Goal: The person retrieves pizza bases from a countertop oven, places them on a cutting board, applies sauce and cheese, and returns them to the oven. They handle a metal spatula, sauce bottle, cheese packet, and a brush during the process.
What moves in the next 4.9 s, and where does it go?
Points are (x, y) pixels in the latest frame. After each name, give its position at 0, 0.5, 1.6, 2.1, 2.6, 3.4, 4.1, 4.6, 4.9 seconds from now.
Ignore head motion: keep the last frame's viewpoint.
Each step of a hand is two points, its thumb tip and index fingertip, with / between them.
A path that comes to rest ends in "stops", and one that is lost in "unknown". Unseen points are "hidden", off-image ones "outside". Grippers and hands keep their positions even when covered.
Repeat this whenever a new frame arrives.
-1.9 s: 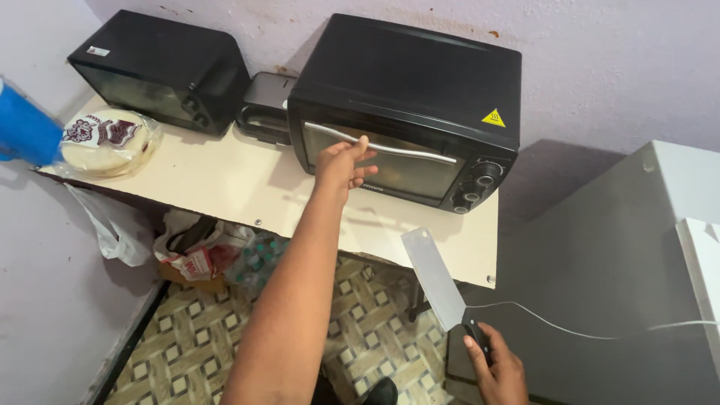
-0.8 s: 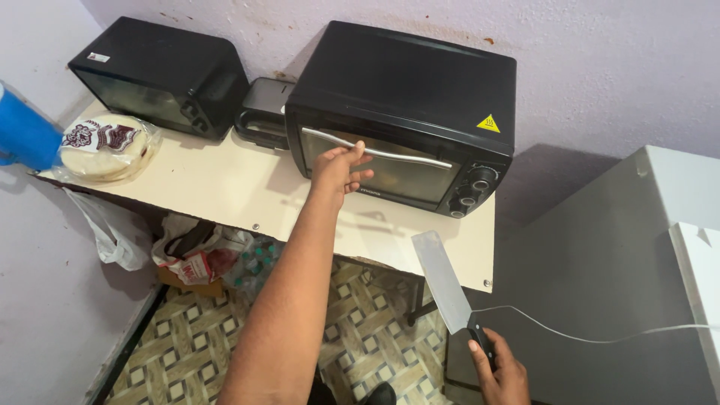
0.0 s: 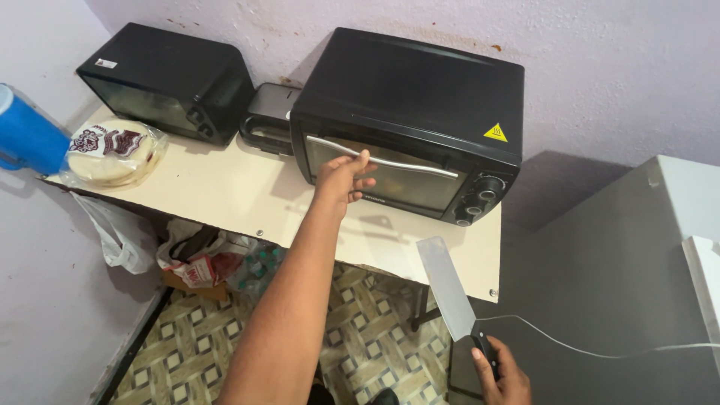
steel cleaver with black handle: (453, 299) (461, 300) (468, 301) (463, 301) (450, 296) (474, 302) (495, 240) (479, 204) (447, 181)
glass oven door with silver handle: (382, 180) (382, 178) (381, 177) (381, 179) (380, 176) (382, 179) (365, 209) (361, 235) (362, 236)
left hand: (367, 153)/(367, 163) (366, 151)/(368, 161) (366, 152)/(367, 162) (366, 153)/(366, 164) (371, 152)/(371, 169) (374, 151)/(374, 169) (352, 227)/(357, 234) (350, 266)/(357, 264) (349, 268)/(356, 265)
right hand: (477, 352)/(483, 339) (486, 354)/(493, 342) (491, 356)/(498, 345) (487, 352)/(496, 342) (472, 353)/(481, 341) (496, 364)/(506, 349) (547, 301)/(553, 269) (519, 260)/(520, 224) (481, 229)/(491, 198)

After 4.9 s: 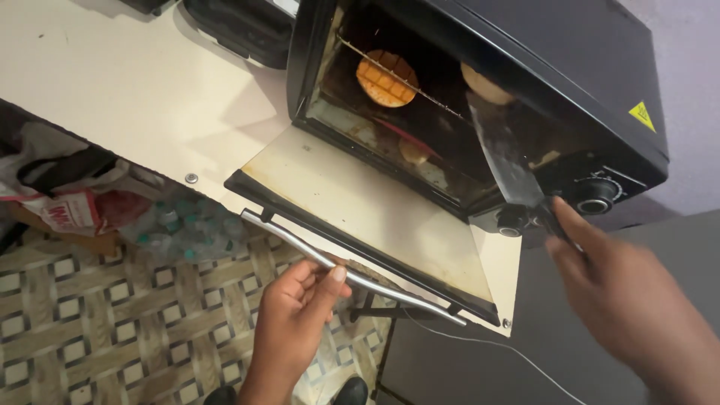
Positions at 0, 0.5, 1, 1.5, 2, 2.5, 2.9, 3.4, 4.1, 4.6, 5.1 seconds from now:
steel cleaver with black handle: (512, 169) (504, 155) (496, 140) (497, 129) (499, 125) (483, 193) (392, 305) (448, 317) (422, 192) (373, 163) (392, 196)
glass oven door with silver handle: (369, 223) (367, 223) (363, 223) (362, 224) (363, 227) (349, 235) (337, 243) (347, 243) stops
round bread base with orange sauce: (487, 81) hidden hidden hidden hidden (510, 96) (378, 225) (367, 224) stops
small yellow patty: (414, 151) (414, 151) (414, 151) (414, 151) (414, 151) (414, 151) (414, 151) (414, 151) (395, 139) (330, 113) (337, 136)
left hand: (340, 273)/(347, 265) (336, 274)/(343, 268) (331, 277)/(337, 275) (326, 277)/(333, 275) (322, 278)/(331, 274) (305, 292)/(310, 288) (292, 295)/(296, 283) (292, 286)/(286, 276) (237, 290)/(266, 275) (206, 302)/(230, 287) (294, 194)/(271, 171)
right hand: (558, 253)/(571, 209) (506, 138)/(519, 130) (505, 210)/(530, 177) (502, 164)/(525, 141) (502, 178)/(528, 148) (498, 276)/(521, 234) (438, 366)/(443, 321) (474, 354)/(481, 319) (457, 248)/(462, 212) (417, 211)/(416, 177) (447, 252)/(446, 202)

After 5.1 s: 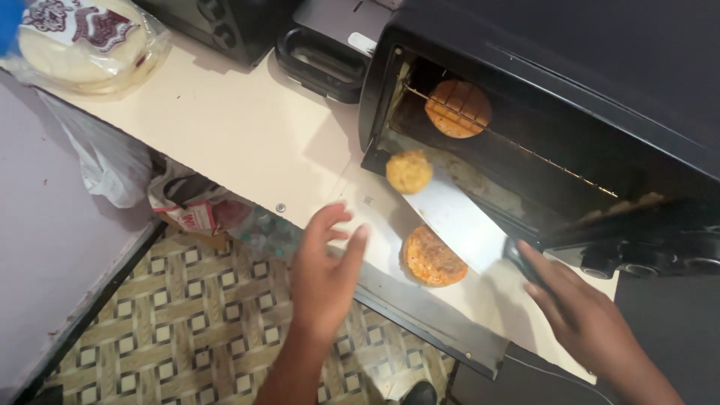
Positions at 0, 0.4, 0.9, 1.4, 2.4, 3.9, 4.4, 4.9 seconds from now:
steel cleaver with black handle: (464, 228) (493, 308) (528, 288) (479, 297) (464, 314) hidden outside outside
round bread base with orange sauce: (434, 256) (434, 256) (434, 256) (434, 256) (432, 258) hidden outside outside
small yellow patty: (408, 172) (441, 247) (450, 254) (443, 256) (437, 256) hidden outside outside
left hand: (367, 235)/(348, 209) (438, 251)/(426, 248) (444, 259)/(425, 248) (439, 285)/(407, 219) (402, 275)/(392, 228) (299, 269)/(321, 259) outside outside
right hand: (522, 292)/(523, 239) (565, 377)/(561, 335) (576, 379)/(592, 342) (544, 378)/(546, 332) (515, 378)/(517, 335) unknown

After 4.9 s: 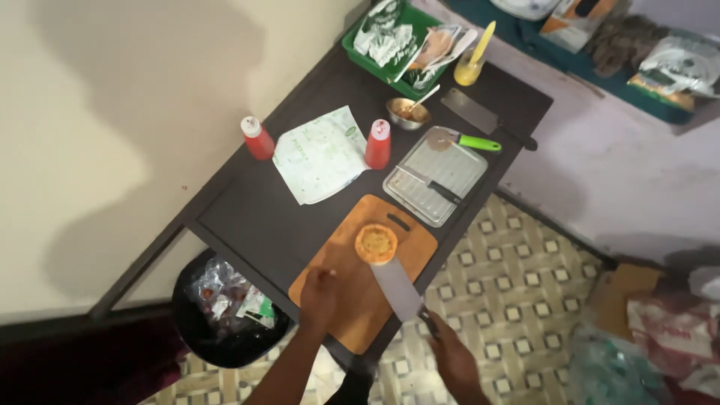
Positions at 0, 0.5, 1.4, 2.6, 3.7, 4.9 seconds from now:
steel cleaver with black handle: (401, 292) (439, 200) (425, 195) stops
green and white mayonnaise pouch: (380, 29) (380, 29) (380, 29) (386, 284) (383, 283) (391, 281)
left hand: (331, 274)/(327, 271) (340, 203)/(336, 200) (332, 183)/(332, 181) (348, 268)/(381, 247) (402, 298)/(416, 282) (401, 284)/(413, 275)
right hand: (433, 346)/(439, 320) (468, 247)/(476, 234) (416, 60)/(407, 63) (411, 264)/(412, 279) (363, 266)/(378, 257) (381, 262)/(388, 259)

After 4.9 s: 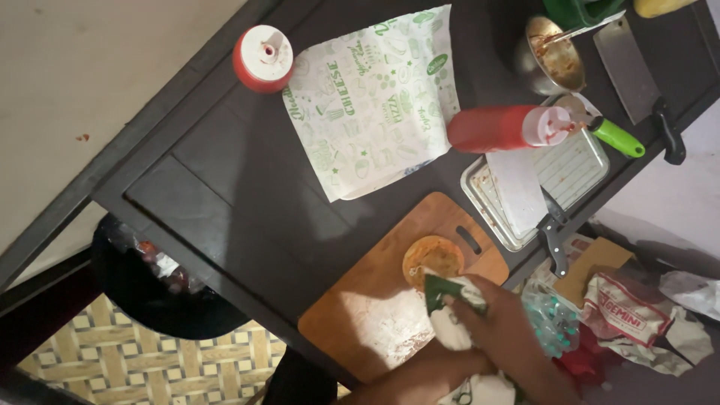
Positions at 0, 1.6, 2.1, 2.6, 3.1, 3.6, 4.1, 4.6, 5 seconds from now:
green and white mayonnaise pouch: (464, 335) (492, 335) (498, 336) (495, 348) (495, 327) (494, 321) (491, 337) (485, 357) (481, 354)
left hand: (491, 362)/(505, 344) (520, 370)/(530, 353) unknown
right hand: (450, 300)/(453, 287) (475, 293)/(479, 285) (486, 295)/(488, 285) (482, 312)/(487, 303) (480, 288)/(482, 271) (475, 283)/(477, 267) (473, 299)/(478, 285) (466, 318)/(469, 305) (460, 313)/(462, 302)

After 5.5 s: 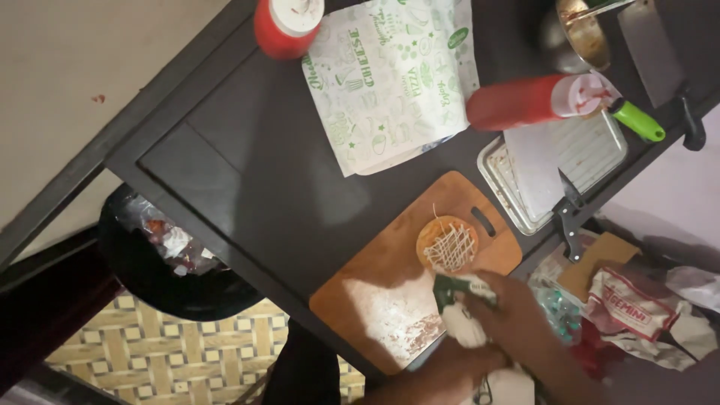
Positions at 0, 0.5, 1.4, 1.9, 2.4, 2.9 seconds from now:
steel cleaver with black handle: (538, 178) (538, 178) (536, 170) (640, 326) outside outside
green and white mayonnaise pouch: (475, 335) (560, 305) outside stops
right hand: (461, 297)/(464, 282) (637, 331)/(629, 301) (553, 216)/(567, 198) (588, 383)/(600, 377) outside outside

